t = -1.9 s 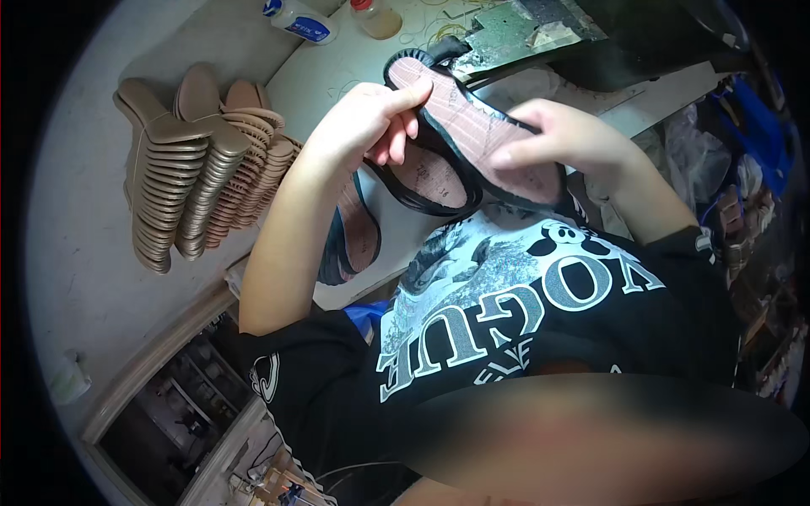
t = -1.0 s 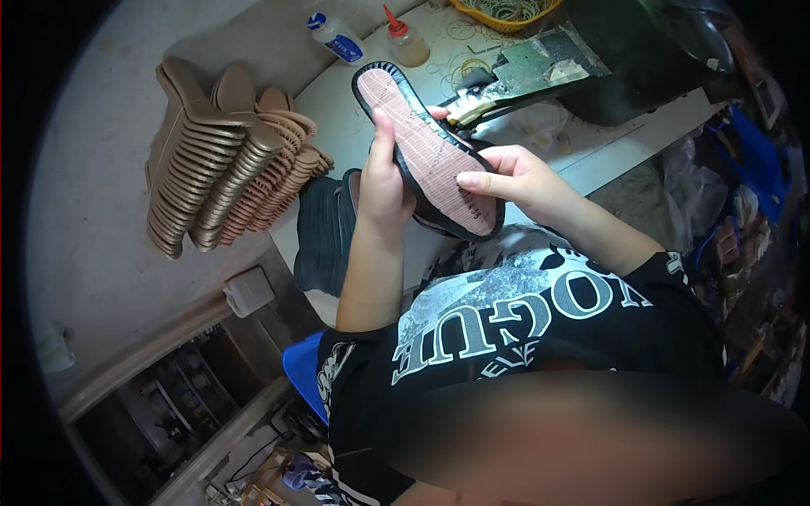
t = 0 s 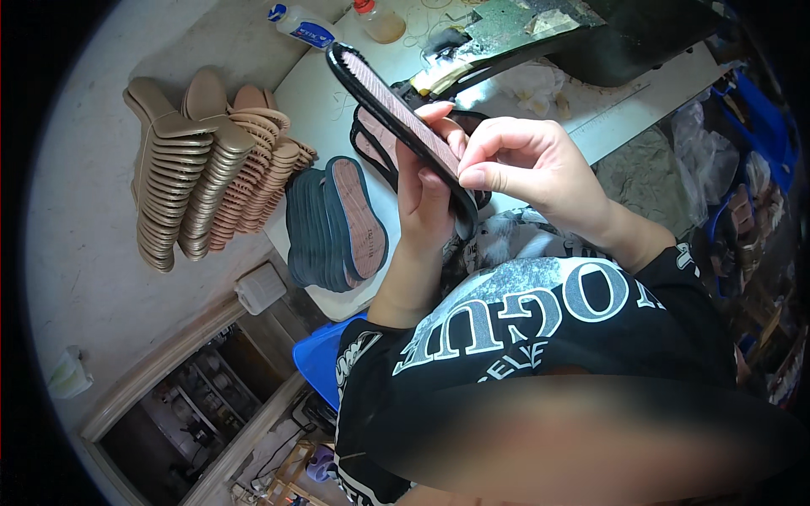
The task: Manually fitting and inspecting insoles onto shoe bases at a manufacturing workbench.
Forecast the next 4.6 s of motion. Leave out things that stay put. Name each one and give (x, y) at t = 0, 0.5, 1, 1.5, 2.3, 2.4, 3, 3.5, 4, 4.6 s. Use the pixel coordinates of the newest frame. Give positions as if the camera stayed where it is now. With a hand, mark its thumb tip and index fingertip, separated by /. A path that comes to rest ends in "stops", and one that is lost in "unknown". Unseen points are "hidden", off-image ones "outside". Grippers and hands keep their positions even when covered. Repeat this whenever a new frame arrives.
pink insole with black edging: (405, 130) (413, 136) (410, 141) (415, 137) (402, 133) (402, 130) (385, 131) (392, 146) (447, 197) (441, 132)
left hand: (431, 180)/(437, 104) (428, 174)/(427, 123) (407, 150)/(421, 135) (393, 139)/(437, 142) (373, 119)/(412, 133) (373, 116)/(411, 127) (355, 117)/(402, 127) (354, 122)/(403, 131) (435, 186)/(430, 179) (389, 78)/(382, 88)
right hand: (474, 183)/(469, 178) (475, 184)/(478, 186) (450, 163)/(434, 145) (455, 171)/(434, 136) (450, 166)/(428, 124) (442, 161)/(425, 114) (430, 187)/(407, 116) (440, 181)/(417, 133) (457, 197)/(442, 194) (478, 170)/(461, 176)

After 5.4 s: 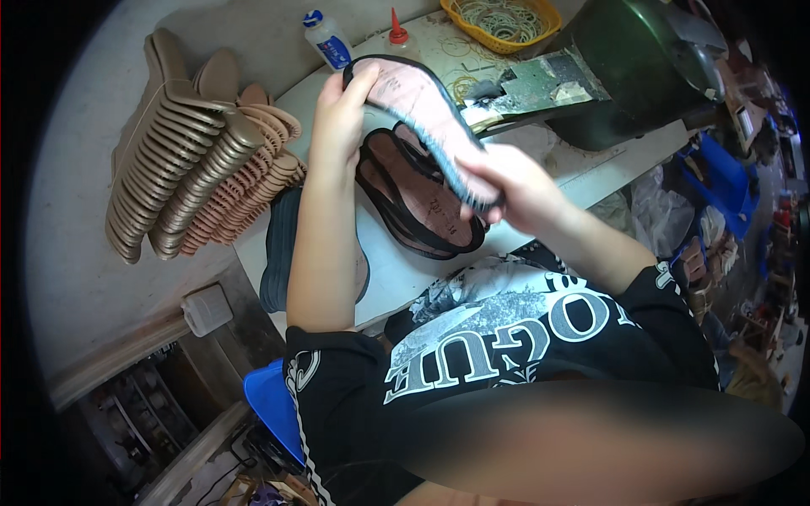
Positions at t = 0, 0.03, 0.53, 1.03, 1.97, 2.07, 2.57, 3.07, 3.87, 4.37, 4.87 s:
pink insole with black edging: (428, 124) (420, 134) (402, 191) (397, 204) (377, 219) (375, 221) (365, 229) stops
pink insole with dark edging: (359, 268) (359, 268) (359, 268) (344, 243) (377, 237) (390, 243) (485, 170) (502, 138) (467, 114) (457, 104) (453, 168)
left hand: (374, 66)/(376, 70) (363, 78)/(367, 83) (367, 264)/(329, 244) (356, 261)/(332, 251) (361, 235)/(353, 205) (387, 204)/(378, 176) (467, 165)/(445, 143) (444, 87)/(416, 83) (422, 56)/(386, 59) (440, 113)/(422, 100) (438, 112)/(413, 128)
right hand: (463, 155)/(459, 181) (462, 166)/(463, 193) (438, 242)/(429, 191) (445, 246)/(430, 207) (399, 244)/(390, 220) (427, 254)/(410, 240) (478, 219)/(479, 219) (496, 179)/(471, 171) (473, 155)/(450, 165) (473, 121)/(446, 139) (474, 114)/(461, 136)

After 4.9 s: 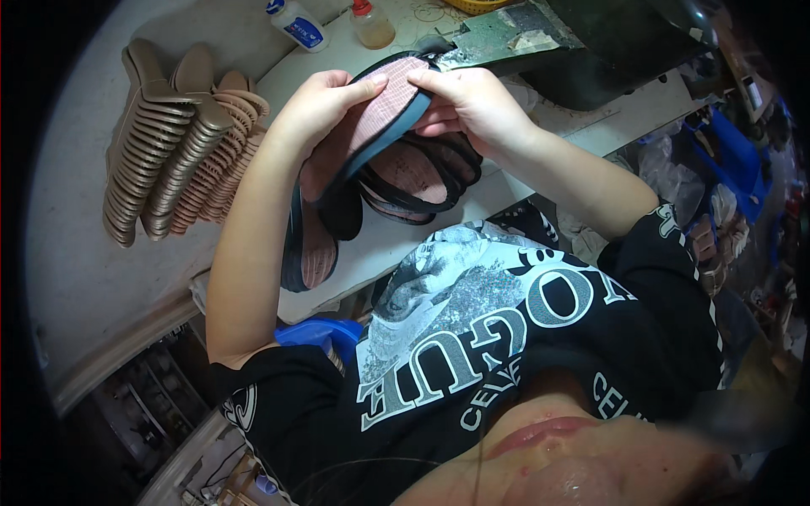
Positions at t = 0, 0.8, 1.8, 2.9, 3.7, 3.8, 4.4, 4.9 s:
pink insole with dark edging: (367, 126) (429, 118) (403, 80) (449, 142) (365, 141) (363, 144) (381, 144) (378, 165)
left hand: (386, 79)/(369, 98) (402, 81)/(378, 108) (401, 72)/(396, 52) (415, 78)/(387, 122) (332, 96)/(363, 98) (333, 100)/(363, 101) (378, 130)/(412, 153) (347, 150)/(365, 126)
right hand: (418, 75)/(411, 99) (431, 98)/(430, 111) (417, 81)/(402, 106) (449, 116)/(437, 129) (405, 163)/(401, 160) (406, 157)/(406, 150) (437, 146)/(445, 137) (400, 150)/(407, 144)

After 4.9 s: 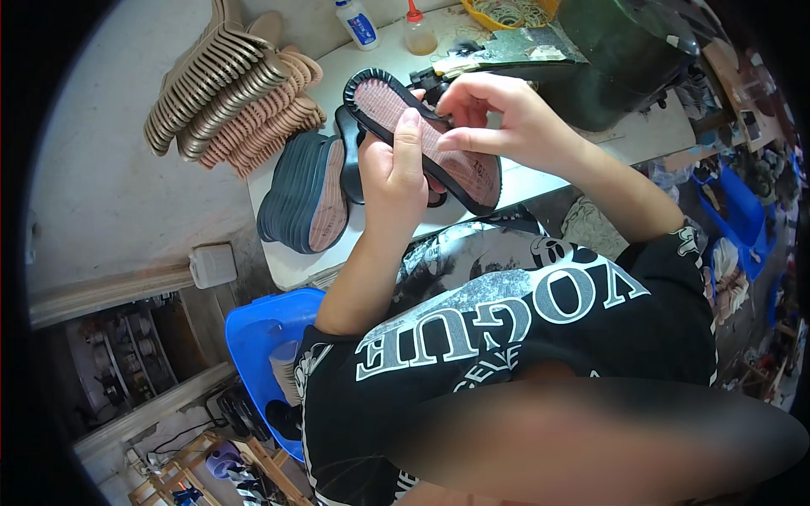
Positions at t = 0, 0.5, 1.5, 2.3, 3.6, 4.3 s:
pink insole with dark edging: (427, 142) (451, 146) (424, 132) (406, 157) (410, 196) (410, 196)
pink insole with teal edging: (329, 196) (329, 196) hidden (345, 190) (458, 101) (472, 93)
left hand: (409, 113)/(425, 101) (416, 100)/(418, 100) (345, 87)/(348, 87) (345, 223)/(331, 215) (470, 98)/(455, 90) (461, 61)/(424, 63)
right hand: (453, 128)/(459, 125) (474, 128)/(480, 119) (443, 151)/(432, 138) (406, 205)/(389, 160) (477, 143)/(477, 156) (494, 118)/(478, 119)

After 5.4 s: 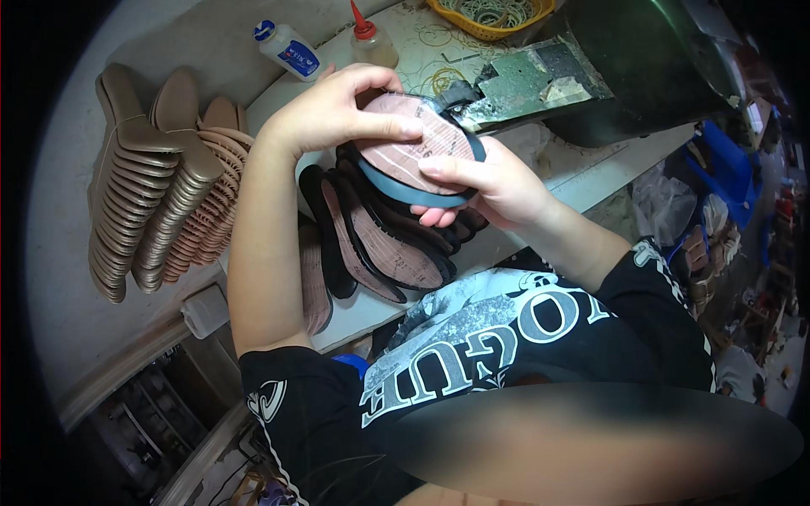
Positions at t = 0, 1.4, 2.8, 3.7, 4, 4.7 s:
pink insole with teal edging: (411, 142) (373, 205) (387, 218) (416, 213) (413, 196) (427, 142)
left hand: (403, 139)/(403, 100) (374, 209)/(369, 179) (403, 220)/(394, 191) unknown
right hand: (434, 165)/(414, 174) (455, 177)/(453, 195) (451, 206)/(456, 195) (473, 212)/(472, 200) (475, 209)/(455, 202) (474, 201)/(449, 211)

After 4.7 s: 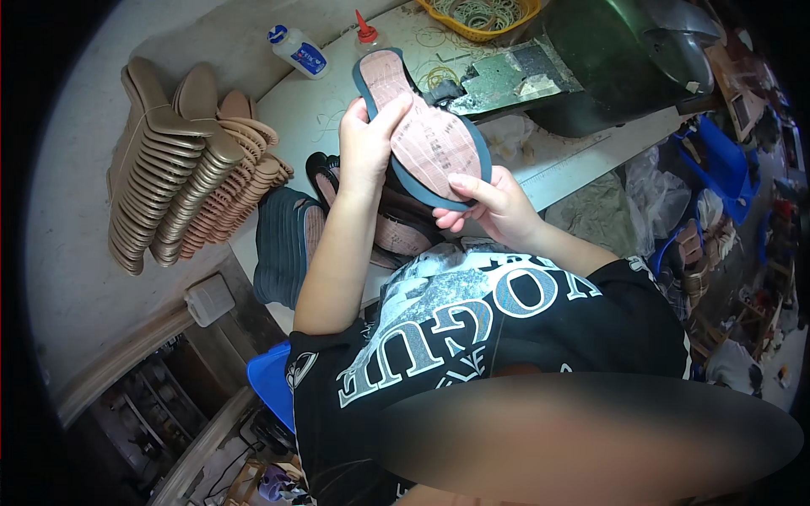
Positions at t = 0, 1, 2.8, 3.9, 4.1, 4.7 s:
pink insole with teal edging: (418, 133) (396, 126) (431, 140) (401, 127) (375, 173) (463, 170)
left hand: (403, 97)/(402, 97) (404, 116)/(391, 111) (406, 97)/(381, 121) (412, 121)/(387, 122) (409, 122)/(394, 131) (427, 116)/(399, 157)
right hand: (457, 181)/(437, 191) (433, 123)/(416, 141) (467, 198)/(452, 206) (445, 115)/(430, 135) (445, 114)/(432, 131) (488, 183)/(479, 192)

